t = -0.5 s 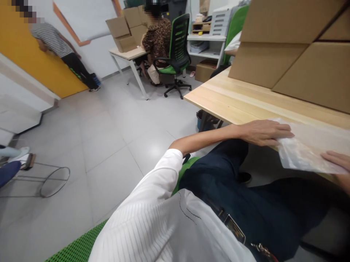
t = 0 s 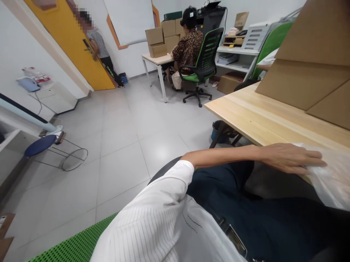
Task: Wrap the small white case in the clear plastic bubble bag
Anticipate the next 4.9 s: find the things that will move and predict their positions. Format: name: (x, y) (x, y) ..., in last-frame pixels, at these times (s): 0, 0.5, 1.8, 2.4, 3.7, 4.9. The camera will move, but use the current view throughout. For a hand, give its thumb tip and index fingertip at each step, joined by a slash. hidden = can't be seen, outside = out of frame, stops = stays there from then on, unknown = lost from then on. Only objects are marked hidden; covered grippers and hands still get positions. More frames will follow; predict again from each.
clear plastic bubble bag: (331, 175) outside outside outside outside outside
small white case: hidden (338, 179) (341, 177) outside outside (343, 167)
left hand: (312, 174)/(312, 174) (325, 179)/(330, 176) (325, 174)/(345, 170) (339, 168)/(339, 170) (326, 148)/(337, 148) (328, 144)/(333, 144)

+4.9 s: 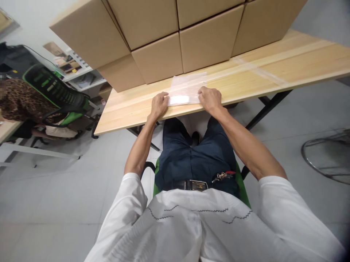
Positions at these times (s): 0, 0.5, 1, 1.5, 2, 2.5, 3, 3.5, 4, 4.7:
left hand: (166, 96)/(168, 94) (181, 100)/(181, 97) (178, 104)/(180, 96) (177, 102)/(178, 94) (177, 101)/(178, 97) (178, 100)/(177, 100) (174, 96)/(175, 95) (173, 96)/(173, 92) (174, 93)/(173, 94) (172, 93)/(171, 94)
right hand: (201, 93)/(199, 93) (186, 98)/(181, 96) (185, 102)/(178, 98) (185, 101)/(181, 97) (185, 99)/(183, 98) (188, 97)/(186, 94) (194, 94)/(191, 93) (200, 93)/(196, 91) (200, 94)/(197, 91) (205, 93)/(201, 92)

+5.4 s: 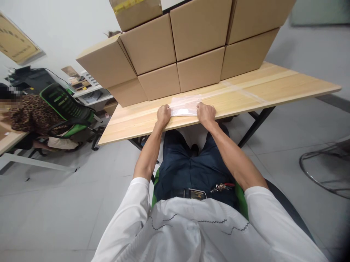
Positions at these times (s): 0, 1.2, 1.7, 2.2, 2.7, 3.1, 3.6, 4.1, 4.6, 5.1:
left hand: (168, 109)/(170, 108) (180, 117)/(184, 114) (180, 116)/(183, 111) (177, 110)/(177, 108) (173, 109)/(174, 109) (171, 111)/(175, 111) (170, 111)/(175, 110) (169, 109)/(172, 107) (181, 116)/(183, 115) (180, 117)/(184, 113)
right hand: (201, 109)/(197, 107) (187, 117)/(182, 112) (187, 115)/(182, 109) (190, 108)/(187, 107) (196, 107)/(194, 106) (197, 107)/(195, 106) (199, 105)/(197, 106) (203, 105)/(199, 103) (190, 114)/(184, 111) (190, 115)/(185, 110)

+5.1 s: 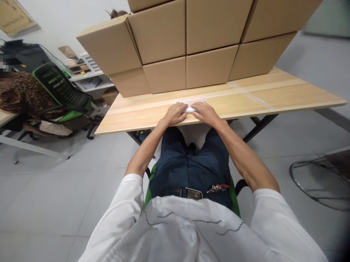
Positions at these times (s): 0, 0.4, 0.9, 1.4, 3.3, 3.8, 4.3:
left hand: (183, 114)/(187, 111) (184, 110)/(186, 107) (179, 104)/(180, 107) (177, 103)/(177, 108) (173, 104)/(176, 106) stops
right hand: (193, 113)/(189, 107) (193, 109)/(190, 105) (195, 102)/(194, 103) (197, 102)/(199, 100) (205, 102)/(202, 103) (205, 102)/(203, 103) (205, 99)/(203, 101)

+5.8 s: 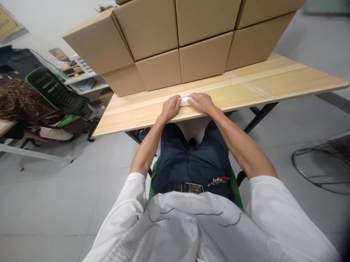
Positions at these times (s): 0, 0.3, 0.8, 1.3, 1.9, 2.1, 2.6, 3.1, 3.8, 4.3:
clear plastic bubble bag: (185, 101) (185, 100) (185, 100) (185, 100) (192, 100) (195, 100) (189, 103) stops
small white case: (185, 101) (185, 100) (185, 100) (184, 101) (191, 101) (193, 101) (188, 103) stops
left hand: (180, 98)/(181, 99) (178, 96)/(178, 98) (175, 98)/(175, 101) (173, 99)/(174, 99) (185, 105)/(187, 98) (186, 105)/(188, 98) (186, 104)/(188, 100) (183, 104)/(188, 102) (181, 105)/(184, 101) (180, 105)/(183, 101)
right hand: (189, 99)/(187, 98) (191, 96)/(192, 98) (196, 96)/(196, 98) (198, 95)/(197, 97) (201, 94)/(199, 96) (206, 94)/(204, 91) (189, 107)/(184, 100) (188, 105)/(186, 103) (185, 103)/(187, 101) (191, 104)/(190, 101)

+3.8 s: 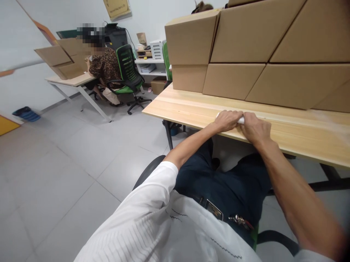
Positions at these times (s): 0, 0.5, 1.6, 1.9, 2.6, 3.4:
clear plastic bubble bag: (241, 120) (244, 119) (243, 119) (242, 119) (246, 115) (247, 112)
small white case: (241, 120) (244, 119) (243, 119) (242, 119) (246, 115) (247, 112)
left hand: (234, 119)/(240, 117) (233, 119)/(239, 116) (230, 119)/(234, 115) (229, 118)/(233, 114) (229, 115)/(232, 109) (245, 114)/(242, 110)
right hand: (242, 120)/(244, 118) (248, 123)/(248, 120) (250, 125)/(249, 121) (250, 125)/(252, 119) (255, 122)/(256, 117) (253, 117)/(253, 115)

